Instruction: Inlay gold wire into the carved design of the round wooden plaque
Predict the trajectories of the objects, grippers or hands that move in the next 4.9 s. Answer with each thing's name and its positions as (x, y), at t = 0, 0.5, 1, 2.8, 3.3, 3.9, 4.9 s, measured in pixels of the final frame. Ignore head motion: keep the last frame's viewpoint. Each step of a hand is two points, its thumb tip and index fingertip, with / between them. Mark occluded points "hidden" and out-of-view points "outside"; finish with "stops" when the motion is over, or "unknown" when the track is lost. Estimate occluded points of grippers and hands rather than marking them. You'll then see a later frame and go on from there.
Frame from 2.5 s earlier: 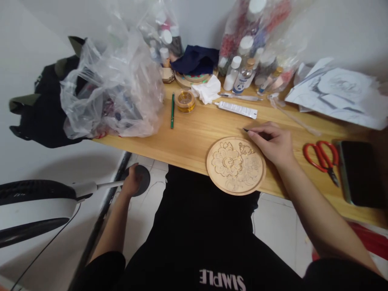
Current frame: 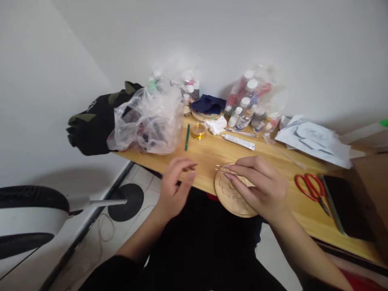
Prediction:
black tweezers: (226, 170) (215, 179) (279, 172) (273, 172) stops
spool of gold wire: (198, 131) (198, 131) (198, 131) (222, 149) (214, 158) (211, 152) (207, 142)
length of gold wire: hidden hidden hidden (223, 158) (269, 227) hidden (271, 232)
left hand: (185, 171)/(190, 166) (194, 168)/(190, 181) unknown
right hand: (231, 172)/(225, 169) (220, 182)/(215, 179) (273, 166)/(272, 172) (222, 159)/(217, 148) (240, 168)/(222, 163) (378, 195)/(310, 185) outside

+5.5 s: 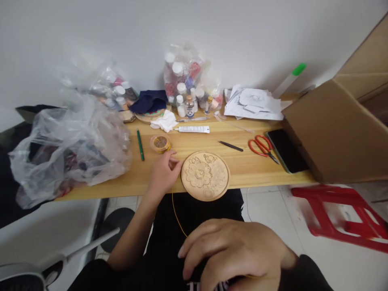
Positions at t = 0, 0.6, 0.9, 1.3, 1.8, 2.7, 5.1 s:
red-handled scissors: (263, 148) (259, 146) (263, 135) (201, 111) (168, 127) (221, 109) (262, 145)
length of gold wire: (178, 220) (193, 237) (191, 243) (197, 227) (201, 215) (196, 223) (174, 153)
left hand: (180, 161)/(178, 154) (173, 163)/(176, 159) (174, 163)/(177, 156) (176, 163)/(178, 163) (176, 162)/(179, 163) (172, 161)/(175, 152) (176, 123)/(174, 130)
right hand: outside (257, 145)/(260, 147) (259, 131)/(260, 132) (201, 98)/(205, 112) (159, 123)/(171, 127) (207, 100)/(216, 115) (173, 163)/(173, 153)

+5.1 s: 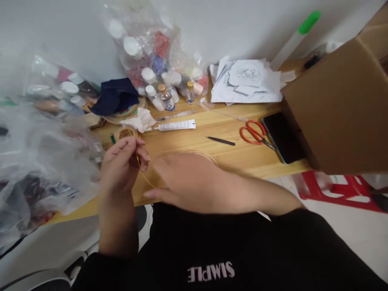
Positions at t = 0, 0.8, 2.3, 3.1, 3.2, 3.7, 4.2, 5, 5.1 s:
length of gold wire: (145, 175) (240, 187) (214, 160) (217, 170) (217, 165) (212, 160) stops
left hand: (142, 136)/(143, 143) (167, 172)/(166, 183) (166, 164)/(164, 165) (175, 140)/(179, 143) (175, 139)/(178, 142) (174, 137)/(175, 140) (171, 133)/(171, 139) stops
right hand: (142, 193)/(145, 173) (249, 198)/(246, 203) (216, 163)/(213, 158) (187, 139)/(188, 142) (189, 140)/(187, 141) (190, 139)/(189, 139) (192, 135)/(194, 137) stops

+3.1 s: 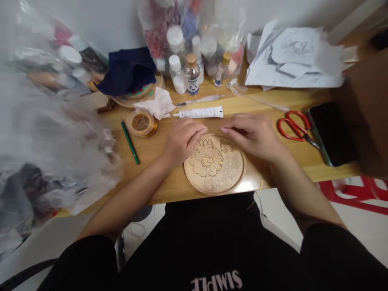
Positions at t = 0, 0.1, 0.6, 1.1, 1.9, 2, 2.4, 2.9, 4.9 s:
length of gold wire: (262, 174) (262, 168) (257, 160) (262, 162) (258, 162) (258, 161) (260, 165) (260, 168) (265, 125)
left hand: (205, 132)/(207, 135) (205, 131)/(205, 135) (202, 128)/(202, 131) (199, 123)/(198, 130) (202, 124)/(196, 131) (202, 124)/(197, 130) (204, 127)/(200, 130) (206, 130)/(195, 136) (200, 129)/(201, 133)
right hand: (222, 132)/(220, 136) (222, 133)/(218, 134) (224, 132)/(222, 131) (225, 127)/(226, 130) (224, 129)/(224, 130) (224, 129)/(225, 131) (225, 133)/(225, 134) (223, 136)/(225, 137) unknown

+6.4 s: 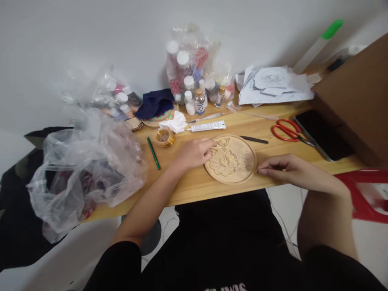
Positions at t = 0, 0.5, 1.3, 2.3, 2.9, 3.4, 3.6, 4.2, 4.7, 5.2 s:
length of gold wire: (258, 170) (252, 167) (252, 163) (256, 162) (256, 161) (255, 161) (255, 161) (255, 160) (258, 160) (259, 160)
left hand: (205, 150)/(216, 146) (210, 143)/(211, 140) (210, 143)/(214, 140) (210, 145)/(214, 142) (210, 146)/(215, 135) (211, 147)/(215, 135) (211, 147)/(215, 135) (219, 159)/(216, 147) (232, 185)/(225, 155) (231, 184)/(225, 154)
right hand: (258, 173)/(259, 178) (251, 168)/(255, 174) (252, 163)/(255, 169) (260, 160)/(258, 164) (259, 160)/(258, 164) (259, 160)/(258, 165) (259, 159)/(259, 165) (260, 160)/(258, 165) (263, 158)/(261, 166) (263, 158)/(263, 166)

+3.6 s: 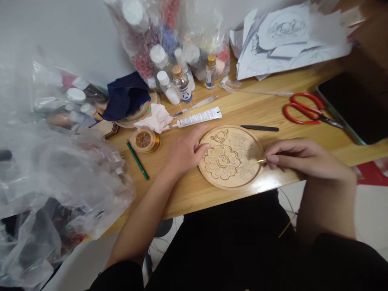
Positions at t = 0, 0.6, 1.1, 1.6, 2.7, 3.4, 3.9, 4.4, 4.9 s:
length of gold wire: (263, 161) (263, 160) (268, 161) (268, 162) (298, 167) (295, 180) (290, 160) (263, 144) (236, 141)
left hand: (205, 145)/(208, 128) (215, 166)/(211, 149) (234, 191)/(223, 154) (233, 189)/(224, 153) (249, 160)/(226, 131) (255, 159)/(226, 134) (222, 159)/(208, 143) unknown
right hand: (268, 161)/(268, 165) (270, 162)/(266, 164) (274, 160)/(271, 167) (274, 161)/(273, 168) (299, 158)/(283, 155) (284, 130)/(270, 131) (297, 145)/(288, 146) (273, 142)/(270, 151) (243, 141)/(244, 146)

